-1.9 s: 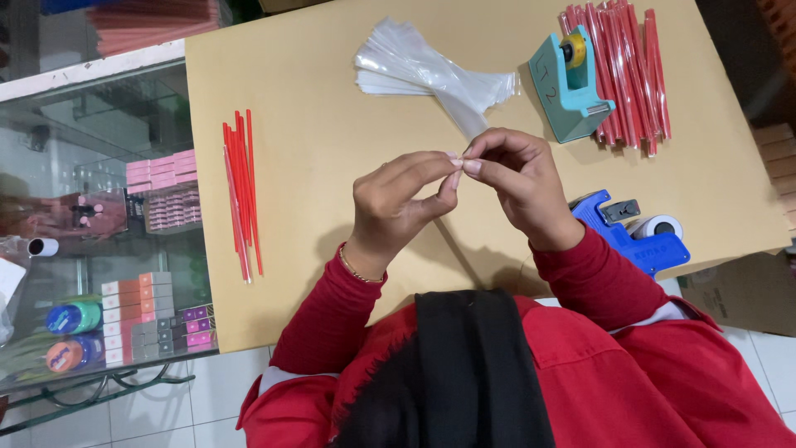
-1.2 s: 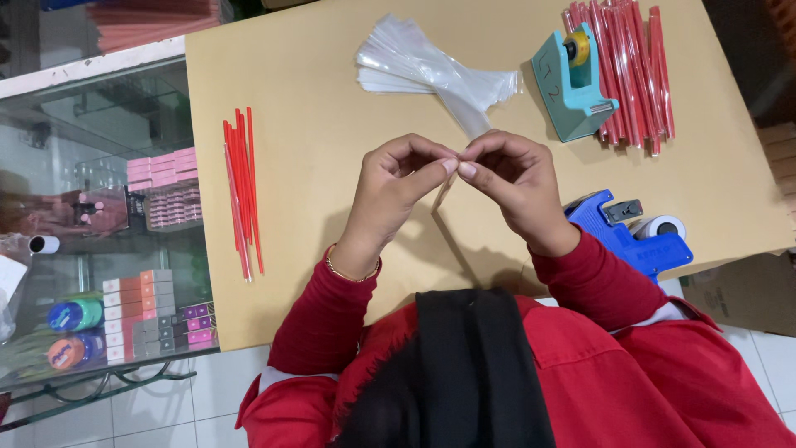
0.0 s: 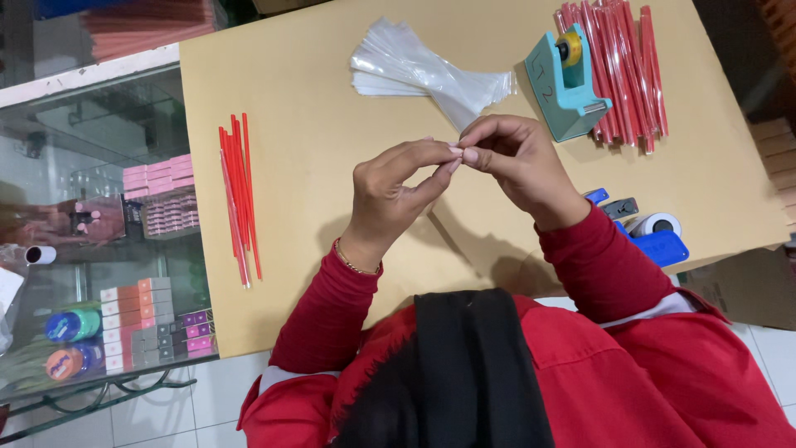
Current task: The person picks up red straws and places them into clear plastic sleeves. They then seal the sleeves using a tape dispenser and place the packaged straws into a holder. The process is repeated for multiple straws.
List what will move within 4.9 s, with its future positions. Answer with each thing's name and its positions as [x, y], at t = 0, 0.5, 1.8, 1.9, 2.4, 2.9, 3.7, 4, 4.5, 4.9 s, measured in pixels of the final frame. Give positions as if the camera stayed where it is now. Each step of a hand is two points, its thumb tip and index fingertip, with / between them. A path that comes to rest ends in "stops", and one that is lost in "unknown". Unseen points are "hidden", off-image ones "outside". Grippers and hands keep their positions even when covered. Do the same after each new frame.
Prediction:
left hand: [457, 161]/[456, 158] [434, 148]/[433, 151] [435, 140]/[431, 145] [438, 150]/[436, 152] [453, 162]/[453, 166] [457, 167]/[457, 170] [456, 166]/[466, 154] [451, 169]/[465, 151] [444, 173]/[447, 162] [441, 166]/[446, 160]
right hand: [459, 155]/[463, 146] [593, 99]/[598, 95] [580, 134]/[580, 138] [554, 146]/[552, 151] [474, 150]/[466, 128] [471, 157]/[466, 133] [471, 172]/[476, 148] [464, 171]/[473, 145] [440, 169]/[441, 159] [449, 163]/[448, 156]

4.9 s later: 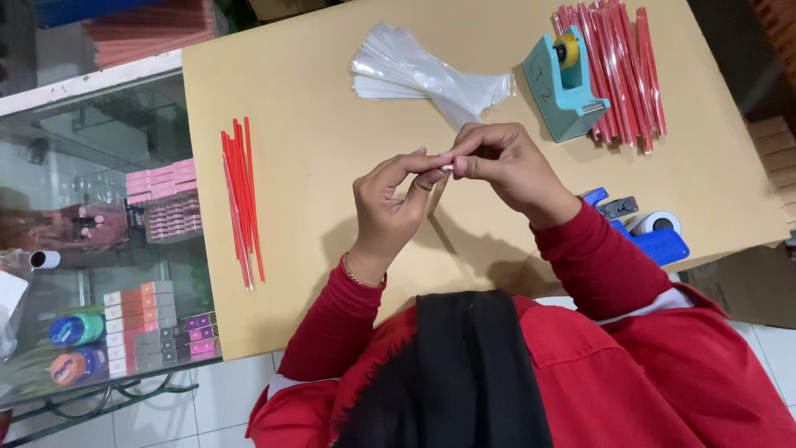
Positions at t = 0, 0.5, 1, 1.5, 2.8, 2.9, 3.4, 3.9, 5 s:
red straws in clear sleeve: [438, 194] [439, 198] [449, 192] [453, 184] [467, 172] [480, 162] [644, 63] hidden hidden
left hand: [442, 166]/[446, 160] [442, 170]/[442, 167] [450, 177]/[431, 143] [458, 177]/[440, 156] [386, 197]/[394, 187] [393, 191]/[387, 160] [406, 208]/[397, 183] [395, 205]/[384, 180] [261, 209]/[254, 206]
right hand: [450, 164]/[449, 157] [447, 175]/[452, 159] [453, 157]/[454, 152] [473, 144]/[456, 141] [539, 143]/[544, 130] [567, 130]/[571, 118] [651, 102]/[654, 93] [469, 146]/[463, 133] [458, 156]/[462, 137]

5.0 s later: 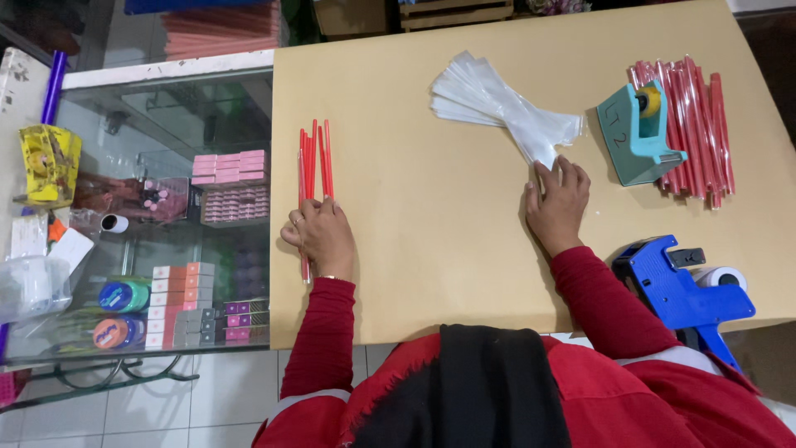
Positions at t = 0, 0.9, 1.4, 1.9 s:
clear plastic sleeve: [522, 127] [536, 150] [490, 231] [407, 210]
pair of red straws: [326, 180] [447, 191] [451, 188] [458, 183]
left hand: [335, 206]/[328, 202] [465, 210]/[455, 199] [482, 221]/[484, 215] [401, 191]/[402, 191]
right hand: [532, 184]/[538, 167] [564, 165]/[565, 164] [507, 203]/[498, 226] [473, 221]/[484, 220]

